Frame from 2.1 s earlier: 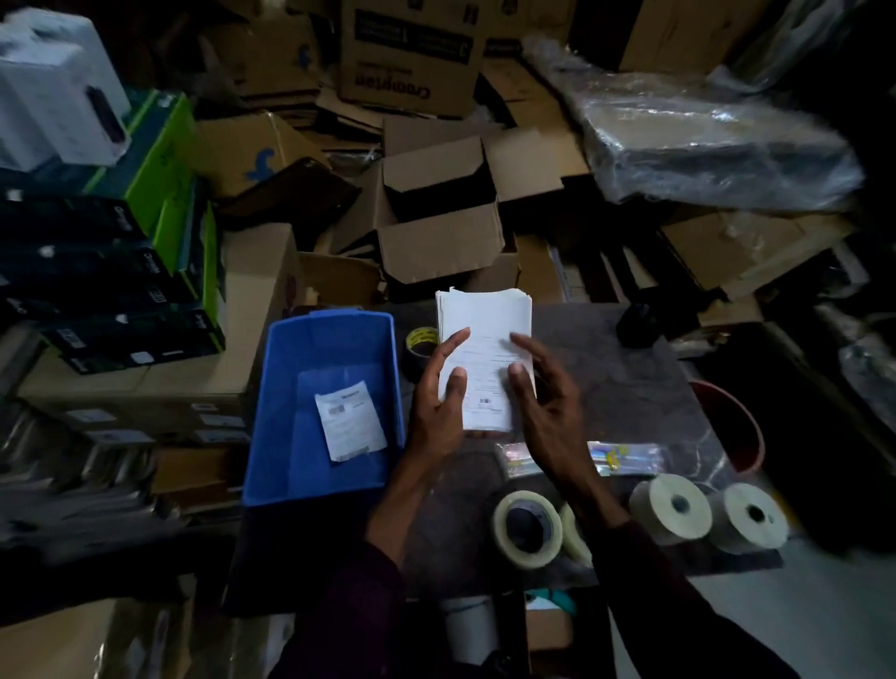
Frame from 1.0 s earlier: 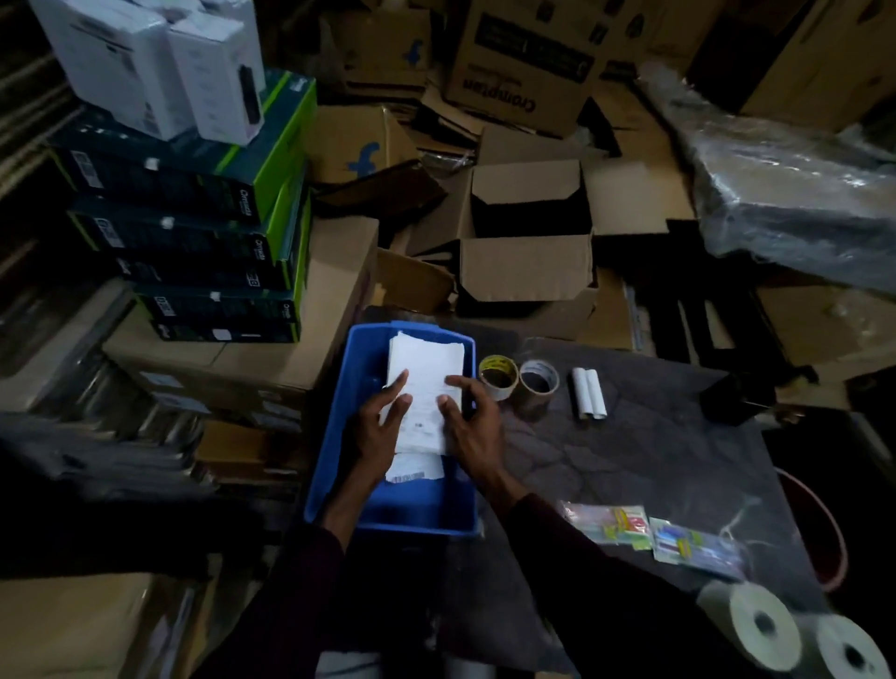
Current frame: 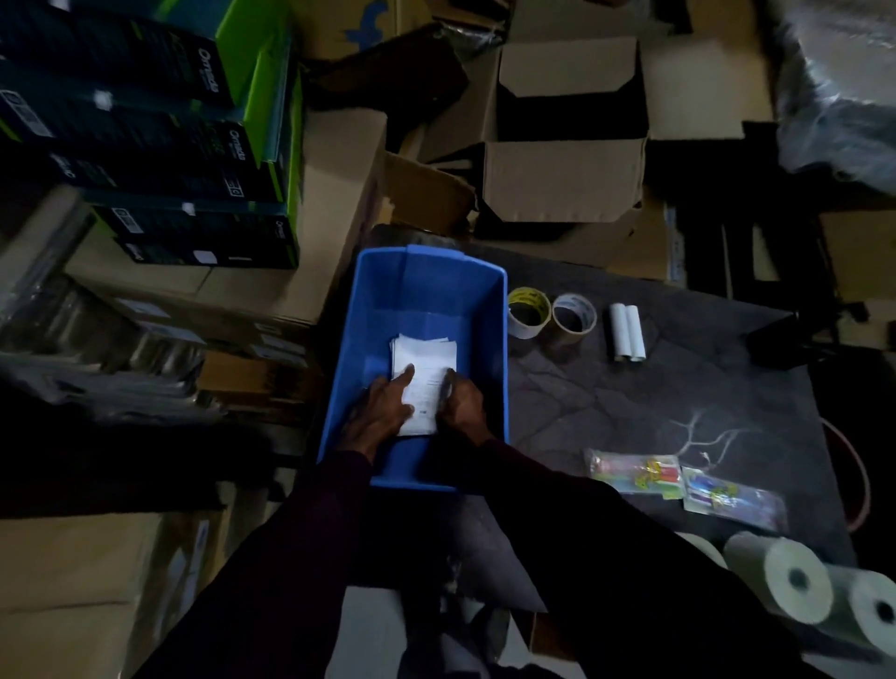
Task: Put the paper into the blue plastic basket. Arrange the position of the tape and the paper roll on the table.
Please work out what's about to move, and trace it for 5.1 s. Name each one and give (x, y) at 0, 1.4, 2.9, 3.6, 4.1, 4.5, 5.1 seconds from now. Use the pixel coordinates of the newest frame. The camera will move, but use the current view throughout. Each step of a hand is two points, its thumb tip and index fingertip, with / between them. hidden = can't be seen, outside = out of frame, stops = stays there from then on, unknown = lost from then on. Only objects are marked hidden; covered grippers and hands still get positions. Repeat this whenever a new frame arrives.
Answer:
tape roll with yellow core: (526, 312) hidden (575, 299) (532, 500) (470, 575) (425, 538) (428, 535)
brown tape roll with white core: (571, 319) (571, 319) (621, 313) (584, 469) (525, 538) (500, 550) (502, 552)
left hand: (408, 409)/(404, 366) (584, 293)/(567, 265) (595, 278)/(579, 283) (558, 486)/(541, 465) (495, 566)/(488, 543) (447, 533)/(436, 524) (447, 528)/(435, 515)
right hand: (446, 373)/(444, 377) (613, 306)/(611, 302) (645, 298)/(635, 291) (609, 452)/(597, 444) (549, 518)/(539, 511) (520, 533)/(509, 527) (539, 531)/(530, 523)

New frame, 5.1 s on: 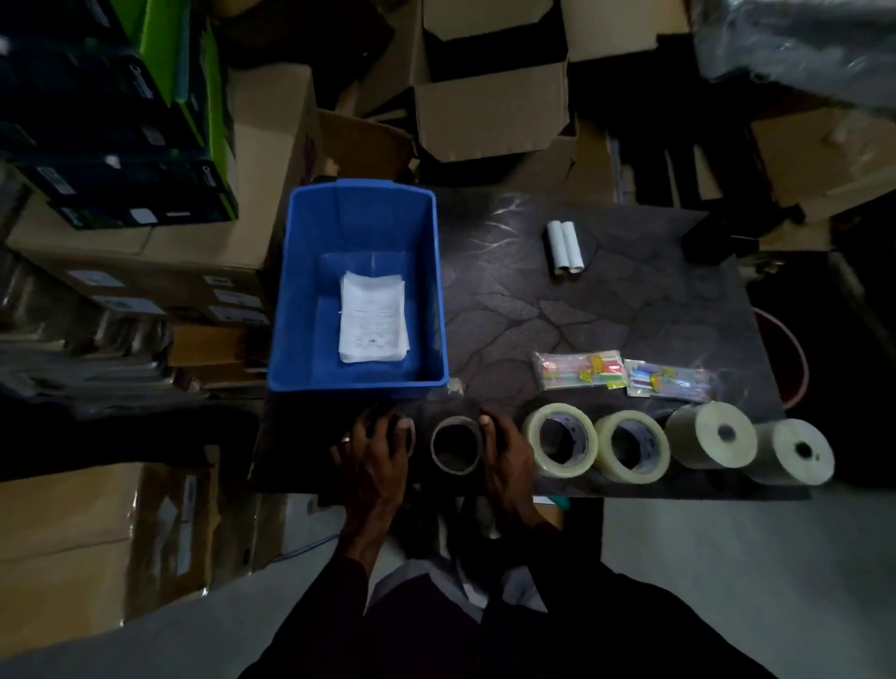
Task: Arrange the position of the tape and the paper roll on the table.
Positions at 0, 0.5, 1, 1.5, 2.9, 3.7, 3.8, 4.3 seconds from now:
clear tape roll: (560, 440) (560, 440) (560, 445) (560, 441) (470, 248) (469, 242) stops
clear tape roll: (631, 447) (631, 447) (628, 448) (628, 447) (532, 244) stops
left hand: (400, 425)/(393, 421) (565, 418)/(548, 393) (565, 418)/(555, 402) (558, 413)/(558, 400) (454, 227)/(447, 223) (449, 225)/(440, 220) stops
right hand: (488, 421)/(481, 417) (668, 437)/(661, 431) (656, 438)/(662, 435) (660, 436)/(656, 431) (557, 222)/(549, 226) stops

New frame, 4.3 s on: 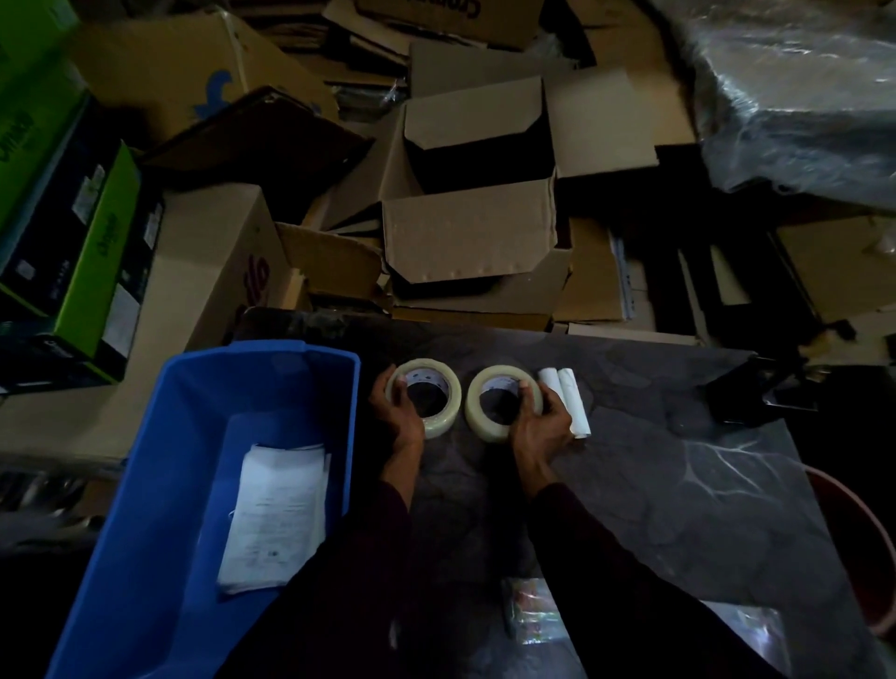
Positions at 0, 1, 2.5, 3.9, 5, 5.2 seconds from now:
thin white paper roll: (552, 386) (549, 390) outside outside outside outside
thin white paper roll: (574, 402) (574, 402) outside outside outside outside
left hand: (398, 378)/(390, 369) (575, 387)/(570, 388) outside outside outside outside
right hand: (534, 381)/(532, 382) (592, 403)/(595, 408) outside outside outside outside

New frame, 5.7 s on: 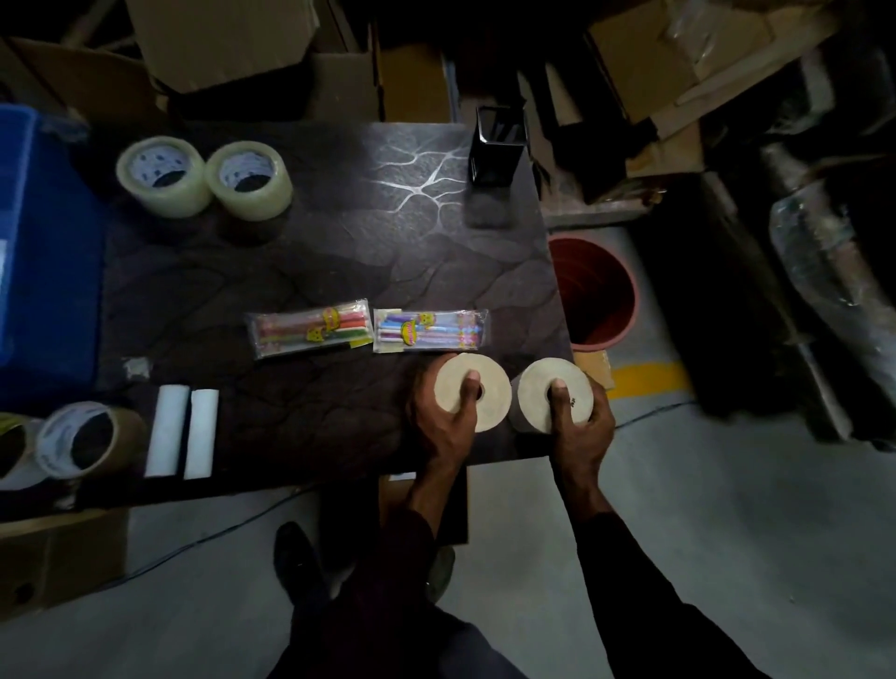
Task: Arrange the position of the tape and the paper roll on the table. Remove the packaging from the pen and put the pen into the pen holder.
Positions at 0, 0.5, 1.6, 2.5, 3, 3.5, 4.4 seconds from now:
large white label roll: (469, 392) (472, 392) (337, 174) (339, 159) stops
large white label roll: (552, 396) (553, 396) (433, 173) (403, 148) (402, 147) (408, 154) (408, 154)
left hand: (474, 371)/(453, 358) (477, 369)/(452, 359) (332, 137)/(325, 149) (334, 133)/(322, 132) (333, 131)/(322, 133) (309, 146)/(291, 144) (336, 329)/(312, 306)
right hand: (558, 381)/(572, 372) (556, 381)/(571, 371) (443, 158)/(454, 166) (413, 141)/(427, 144) (411, 139)/(427, 146) (432, 177)/(452, 185) (398, 321)/(397, 312)

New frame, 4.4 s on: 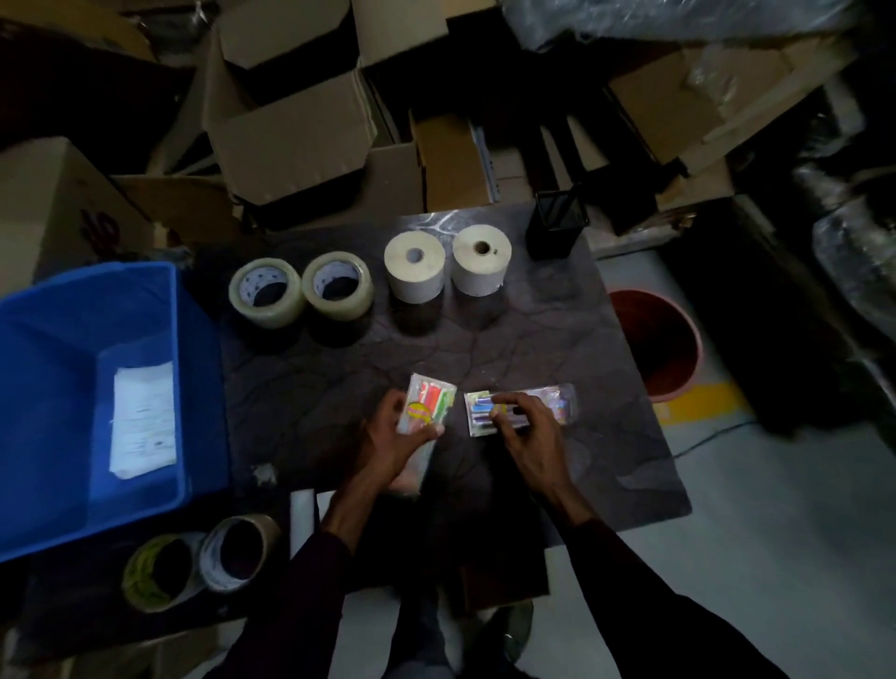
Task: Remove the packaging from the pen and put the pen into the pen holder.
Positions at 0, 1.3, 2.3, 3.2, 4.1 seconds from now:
clear packet for colourful pens: (421, 427) (620, 284) (604, 228) (540, 177) (533, 263)
bunch of green and orange pens: (434, 419) (691, 276) (670, 263) (625, 307) (686, 147)
bunch of red and orange pens: (419, 416) (612, 267) (586, 214) (529, 166) (524, 254)
left hand: (445, 429)/(418, 407) (660, 306)/(640, 225) (642, 257)/(615, 179) (569, 206)/(557, 136) (558, 271)/(532, 234)
right hand: (497, 413)/(494, 404) (628, 397)/(670, 370) (673, 372)/(692, 363) (620, 364)/(646, 349) (655, 200)/(649, 181)

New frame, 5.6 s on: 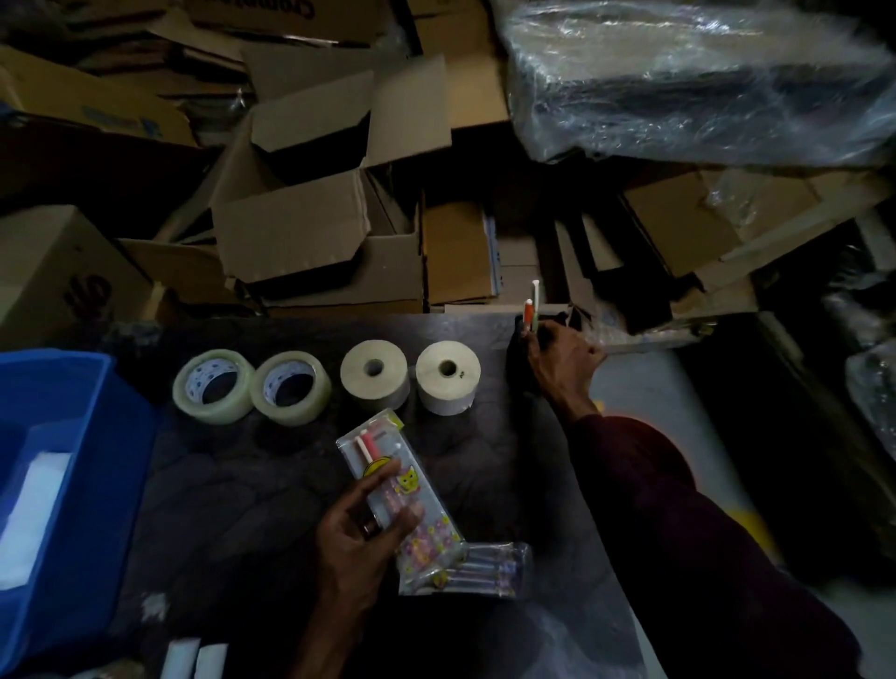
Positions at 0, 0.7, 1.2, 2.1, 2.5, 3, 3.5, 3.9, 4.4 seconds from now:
clear packet for colourful pens: (402, 493) (441, 418) (496, 375) (491, 388) (519, 400) (530, 400) (453, 342) (479, 420) (420, 444)
bunch of red and orange pens: (392, 483) (429, 405) (486, 367) (495, 426) (510, 441) (543, 485) (646, 508) (635, 390) (577, 296)
left hand: (417, 518)/(403, 474) (449, 429)/(438, 389) (515, 393)/(499, 340) (510, 371)/(486, 313) (530, 389)/(513, 326) (526, 374)/(511, 311) (449, 313)/(427, 261) (481, 392)/(471, 337) (418, 416)/(408, 370)
right hand: (530, 323)/(534, 334) (479, 494)/(467, 485) (509, 492)/(512, 458) (515, 511)/(529, 501) (543, 528)/(560, 498) (552, 534)/(564, 505) (658, 528)/(603, 527) (636, 387)/(597, 397) (568, 299)/(550, 311)

